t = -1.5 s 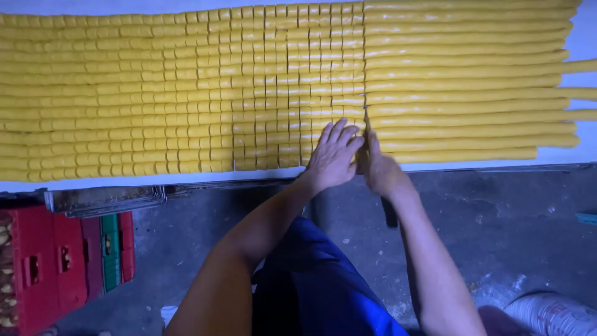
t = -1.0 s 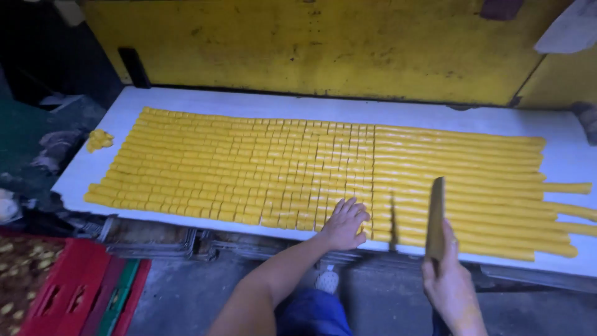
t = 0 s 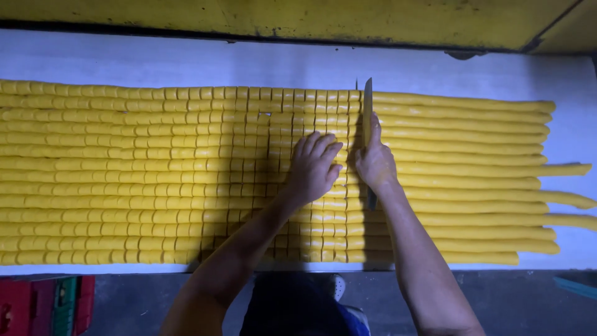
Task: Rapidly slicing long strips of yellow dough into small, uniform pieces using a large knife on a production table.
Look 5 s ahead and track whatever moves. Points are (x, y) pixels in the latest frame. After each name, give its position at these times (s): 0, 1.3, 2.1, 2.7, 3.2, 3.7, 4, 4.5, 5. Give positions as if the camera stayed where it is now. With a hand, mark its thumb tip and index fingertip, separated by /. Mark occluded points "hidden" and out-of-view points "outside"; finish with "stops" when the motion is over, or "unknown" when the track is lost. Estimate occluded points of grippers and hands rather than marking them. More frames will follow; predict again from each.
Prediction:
large knife with black handle: (368, 138) (363, 171) (368, 306) (384, 156) (376, 133) (378, 174) (379, 180) (380, 250) (433, 332)
left hand: (340, 167)/(342, 145) (348, 160)/(355, 143) (354, 259)/(356, 239) (344, 175)/(346, 160) (365, 110)/(369, 87) (363, 109)/(368, 91) (361, 163)/(369, 146) (361, 255)/(369, 236) (361, 256)/(365, 239)
right hand: (357, 151)/(371, 115) (357, 182)/(363, 147) (361, 322)/(367, 272) (375, 169)/(390, 132) (372, 144)/(377, 110) (379, 180)/(379, 141) (374, 190)/(377, 154) (371, 265)/(377, 223) outside/(437, 292)

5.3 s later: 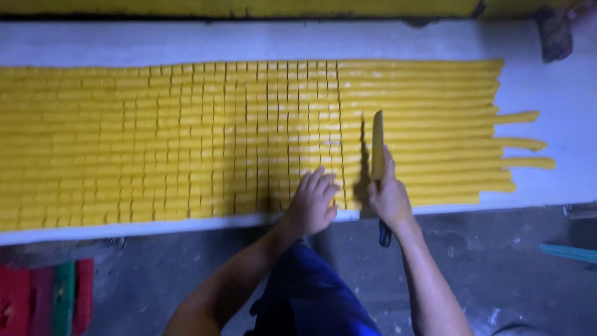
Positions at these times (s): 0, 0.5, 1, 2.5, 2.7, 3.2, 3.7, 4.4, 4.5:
large knife with black handle: (378, 173) (351, 93) (350, 91) (365, 209) (372, 264) (370, 116) (362, 93) (365, 126) (365, 128)
left hand: (336, 207)/(338, 189) (335, 201)/(336, 183) (343, 78)/(343, 55) (349, 207)/(354, 186) (348, 205)/(351, 189) (349, 200)/(353, 182) (349, 80)/(351, 57) (350, 74)/(352, 58) (352, 97)/(354, 82)
right hand: (373, 185)/(384, 148) (348, 102)/(356, 70) (344, 101)/(350, 72) (360, 219)/(363, 179) (369, 279)/(370, 236) (365, 129)/(375, 95) (358, 103)/(364, 71) (363, 129)/(363, 102) (365, 132)/(362, 103)

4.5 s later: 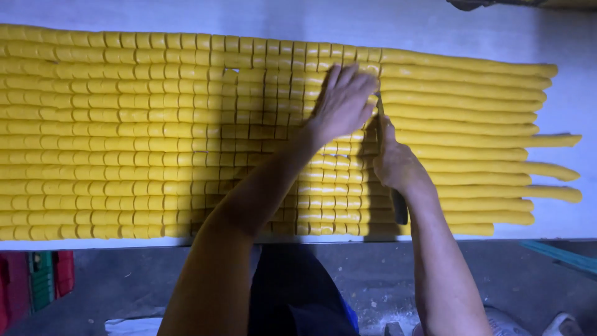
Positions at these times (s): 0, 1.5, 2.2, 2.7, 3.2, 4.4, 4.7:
large knife with black handle: (384, 151) (409, 146) (399, 100) (400, 128) (396, 191) (444, 226) (421, 131)
left hand: (373, 104)/(377, 83) (363, 229)/(371, 211) (386, 72)/(392, 44) (386, 71)/(391, 50) (380, 138)/(387, 119) (390, 221)/(389, 209) (386, 210)/(383, 208)
right hand: (385, 160)/(385, 116) (401, 160)/(422, 118) (394, 112)/(405, 72) (395, 136)/(399, 94) (390, 200)/(395, 158) (433, 236)/(458, 196) (412, 146)/(433, 103)

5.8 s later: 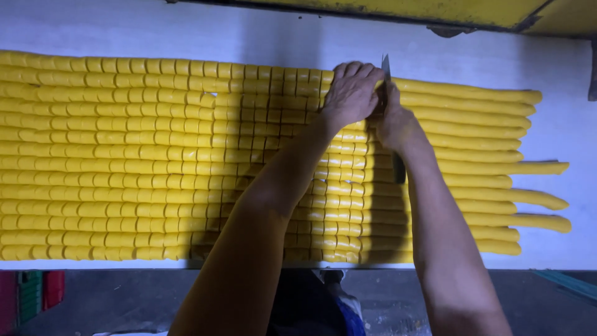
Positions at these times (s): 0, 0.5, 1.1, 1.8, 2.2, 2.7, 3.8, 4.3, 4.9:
large knife with black handle: (390, 114) (387, 170) (383, 242) outside (411, 190) (401, 132) (400, 173) (394, 245) outside
left hand: (375, 97)/(381, 78) (370, 156)/(381, 137) (369, 212)/(376, 196) (367, 263)/(373, 246) (373, 241)/(383, 217) (373, 118)/(383, 93) (387, 146)/(394, 131) (382, 197)/(388, 180) (377, 263)/(381, 245)
right hand: (380, 121)/(387, 85) (378, 178)/(388, 140) (377, 258)/(385, 211) outside/(400, 308) (403, 202)/(425, 162) (391, 146)/(408, 105) (394, 183)/(401, 144) (390, 262)/(398, 219) outside/(401, 314)

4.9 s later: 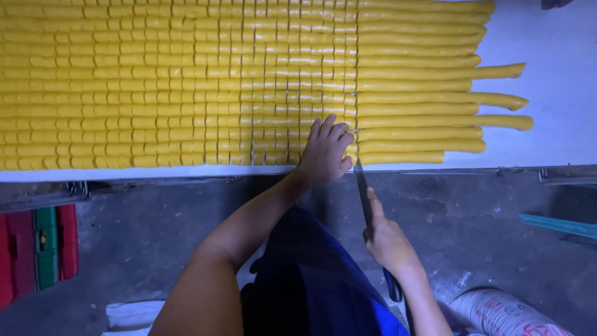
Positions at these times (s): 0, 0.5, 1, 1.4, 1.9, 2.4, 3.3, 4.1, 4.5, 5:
large knife with black handle: (368, 219) (379, 65) (371, 35) (371, 11) (374, 73) (374, 142) (432, 159) (385, 36) (385, 22) (387, 79)
left hand: (349, 160)/(351, 141) (354, 102)/(357, 69) (354, 19)/outside (360, 19)/outside (363, 26)/(365, 5) (361, 74)/(364, 53) (363, 162)/(368, 142) (355, 46)/(361, 23) (373, 22)/(378, 0) (378, 21)/outside
right hand: (368, 234)/(369, 192) (373, 79)/(388, 35) (365, 48)/(376, 9) (360, 22)/outside (374, 80)/(374, 45) (373, 153)/(375, 121) (424, 176)/(445, 127) (377, 53)/(388, 10) (371, 38)/outside (384, 87)/(386, 48)

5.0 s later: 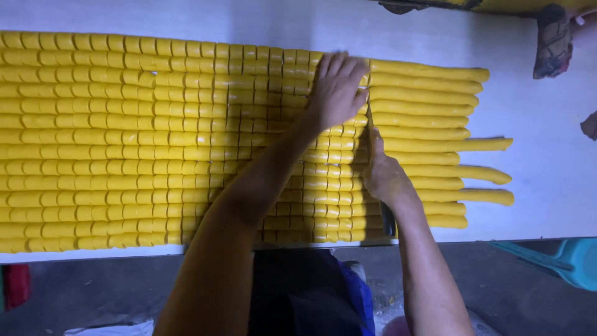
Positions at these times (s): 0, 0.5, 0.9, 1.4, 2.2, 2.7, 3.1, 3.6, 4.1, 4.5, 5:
large knife with black handle: (374, 163) (371, 232) (369, 246) (430, 270) (387, 115) (389, 88) (387, 165) (384, 231) (382, 255) (438, 273) (401, 122)
left hand: (367, 90)/(368, 68) (354, 145)/(361, 129) (352, 243)/(360, 226) (366, 230)/(373, 204) (365, 88)/(375, 58) (371, 84)/(378, 62) (374, 83)/(380, 62) (369, 146)/(375, 129) (364, 239)/(372, 222) (377, 241)/(389, 216) (365, 161)/(372, 139)
right hand: (370, 174)/(375, 128) (368, 248)/(373, 207) (362, 260)/(371, 214) (416, 283)/(449, 240) (380, 130)/(395, 90) (375, 98)/(388, 60) (384, 175)/(387, 134) (382, 246)/(386, 204) (377, 270)/(384, 224) (424, 284)/(462, 244) (393, 134)/(411, 93)

